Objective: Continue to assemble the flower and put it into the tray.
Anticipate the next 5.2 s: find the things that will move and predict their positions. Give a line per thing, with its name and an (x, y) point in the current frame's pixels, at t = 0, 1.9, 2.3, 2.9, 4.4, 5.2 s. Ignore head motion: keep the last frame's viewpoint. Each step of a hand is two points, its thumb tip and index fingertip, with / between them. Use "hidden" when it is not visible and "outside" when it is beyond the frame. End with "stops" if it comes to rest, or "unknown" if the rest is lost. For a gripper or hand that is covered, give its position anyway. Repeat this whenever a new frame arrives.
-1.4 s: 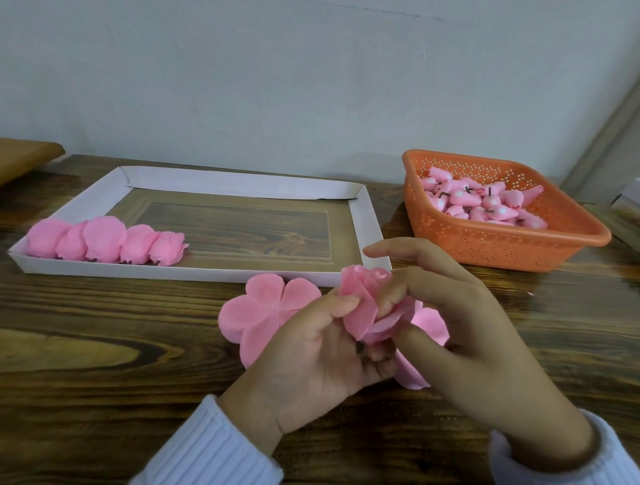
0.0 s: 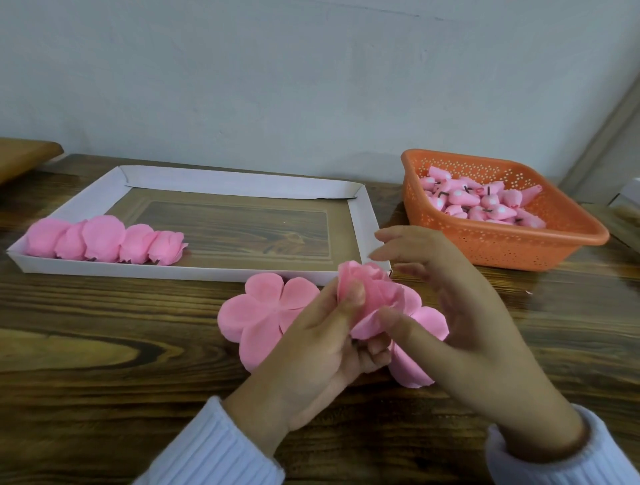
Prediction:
pink foam rose: (370, 298) (375, 324) (361, 316) (324, 308) (331, 310) (319, 298)
left hand: (364, 270)/(398, 291) (331, 360)/(362, 330) (371, 334)/(384, 315) (377, 289)/(371, 280) (389, 310)/(388, 302) (376, 301)/(376, 301)
right hand: (378, 306)/(366, 261) (348, 337)/(347, 333) (340, 316)/(321, 275) (342, 299)/(306, 289) (345, 298)/(295, 294) (344, 307)/(302, 287)

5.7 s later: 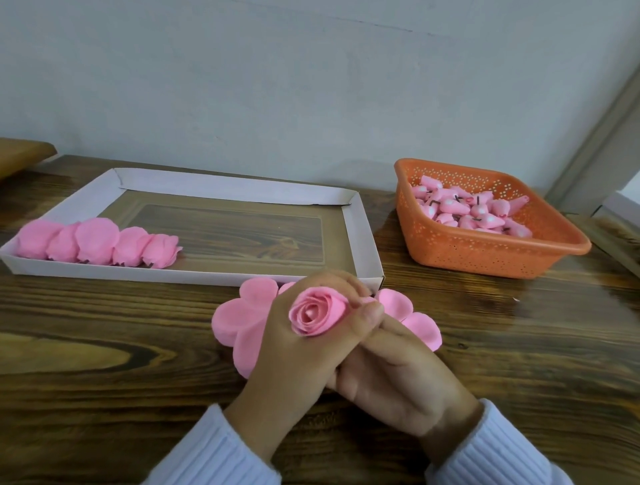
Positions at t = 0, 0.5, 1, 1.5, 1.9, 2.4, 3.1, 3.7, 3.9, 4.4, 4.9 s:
pink foam rose: (318, 311) (331, 324) (316, 314) (316, 312) (315, 307) (317, 308) (317, 300) (336, 320) (323, 312) (328, 323) (349, 315)
left hand: (378, 311)/(374, 306) (392, 320)/(385, 311) (377, 308)/(378, 289) (378, 305)/(373, 309) (371, 300)/(366, 313) (371, 301)/(370, 318) (359, 297)/(363, 307) (389, 316)/(376, 329) (375, 305)/(361, 323) (377, 302)/(371, 325) (365, 304)/(375, 275)
right hand: (331, 312)/(291, 296) (331, 305)/(298, 291) (325, 310)/(283, 310) (325, 322)/(288, 298) (327, 318)/(286, 291) (321, 308)/(292, 322) (327, 318)/(291, 290) (331, 298)/(296, 296) (331, 300)/(288, 288) (330, 306)/(301, 295) (323, 338)/(307, 293)

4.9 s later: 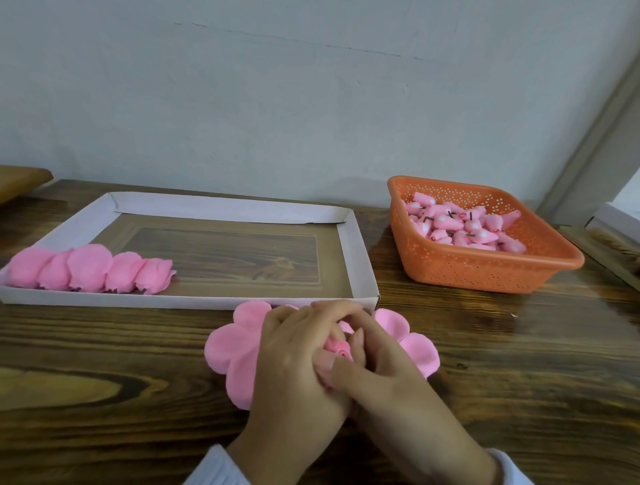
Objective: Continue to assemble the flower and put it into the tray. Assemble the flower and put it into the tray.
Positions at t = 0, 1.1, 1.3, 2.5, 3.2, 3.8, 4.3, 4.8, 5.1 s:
pink foam rose: (338, 349) (347, 302) (273, 225) (192, 272) (188, 272) stops
left hand: (359, 330)/(367, 300) (369, 329)/(330, 346) (294, 228)/(256, 259) (191, 254)/(169, 269) (290, 246)/(260, 278) (296, 314)/(272, 336) (294, 315)/(281, 339) (294, 315)/(273, 339) (293, 311)/(276, 336)
right hand: (315, 368)/(299, 320) (351, 312)/(306, 316) (342, 320)/(296, 319) (323, 348)/(301, 340) (326, 348)/(303, 337) (326, 349)/(308, 341) (346, 337)/(334, 325) (455, 215)/(448, 209) (501, 230)/(492, 221)

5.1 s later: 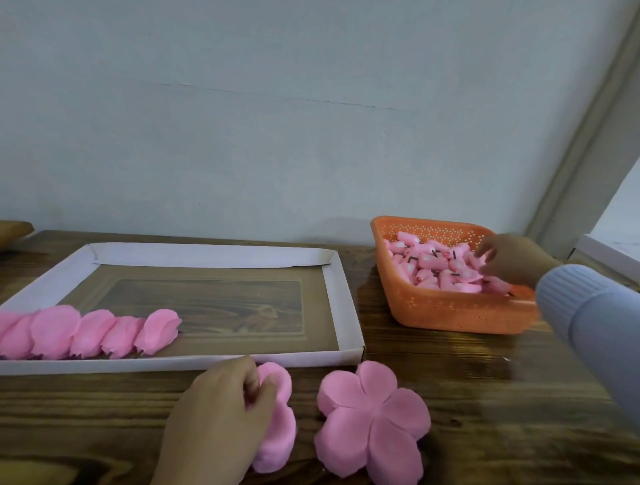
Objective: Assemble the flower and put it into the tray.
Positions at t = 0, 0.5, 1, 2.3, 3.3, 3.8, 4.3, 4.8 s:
pink bud core with stem: (478, 260) (464, 262) (444, 326) (420, 357) (399, 377) (383, 390) (385, 380) (398, 377)
pink five-petal sheet: (374, 416) (374, 416) (374, 416) (376, 422) (328, 446) (345, 450) (346, 425) (331, 400)
left hand: (272, 371)/(252, 403) (273, 367)/(250, 399) (306, 391)/(293, 410) (362, 455)/(347, 433) (300, 360)/(302, 398) (290, 352)/(335, 384) (349, 400)/(355, 391) (328, 404)/(323, 385)
right hand: (485, 269)/(476, 260) (456, 258)/(475, 263) (440, 296)/(415, 308) (410, 341)/(404, 344) (390, 363)/(370, 366) (376, 389)/(359, 383) (368, 390)/(366, 366) (373, 392)/(371, 358)

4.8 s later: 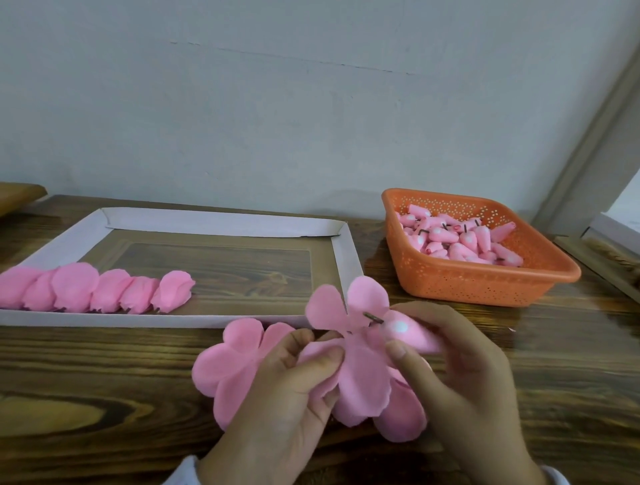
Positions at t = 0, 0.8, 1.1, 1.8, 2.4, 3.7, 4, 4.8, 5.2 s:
pink five-petal sheet: (350, 340) (377, 360) (361, 368) (325, 374) (355, 394) (354, 378) (355, 369) (404, 336) (400, 336)
left hand: (340, 357)/(334, 341) (384, 356)/(387, 303) (335, 319)/(313, 273) (367, 360)/(360, 327) (394, 409)/(385, 310) (397, 415)/(370, 324) (385, 407)/(341, 297) unknown
right hand: (385, 344)/(384, 313) (357, 366)/(358, 334) (350, 390)/(339, 349) (338, 412)/(321, 361) (354, 386)/(350, 376) (346, 398)/(321, 358) (344, 380)/(326, 352) (398, 332)/(382, 321) (392, 334)/(378, 324)

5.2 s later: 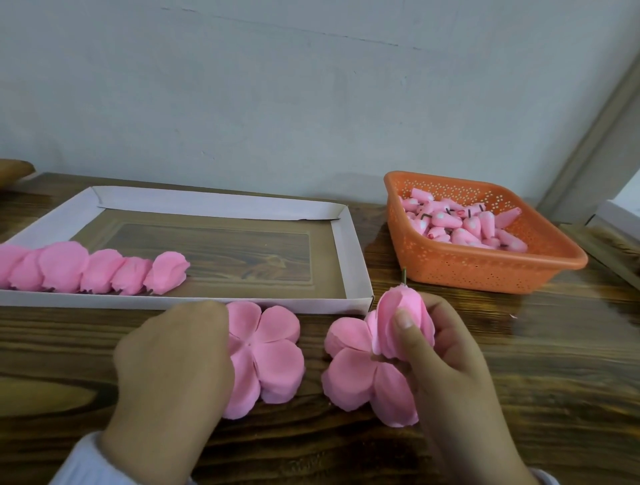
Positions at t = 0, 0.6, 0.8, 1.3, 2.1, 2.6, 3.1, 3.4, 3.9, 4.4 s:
pink five-petal sheet: (403, 321) (403, 322) (405, 322) (408, 322) (405, 322) (398, 326) (364, 350) (352, 364) hidden hidden
pink five-petal sheet: hidden (253, 342) (257, 332) (266, 330) (256, 339) (256, 330) (290, 323) (308, 332) (358, 339) (365, 363)
right hand: (394, 318)/(380, 308) (401, 323)/(382, 307) (388, 306)/(381, 306) (406, 323)/(381, 305) (402, 322)/(379, 306) (385, 308)/(377, 307) (352, 353)/(340, 326) (327, 370)/(320, 342) (356, 360)/(345, 340) (353, 368)/(334, 384)

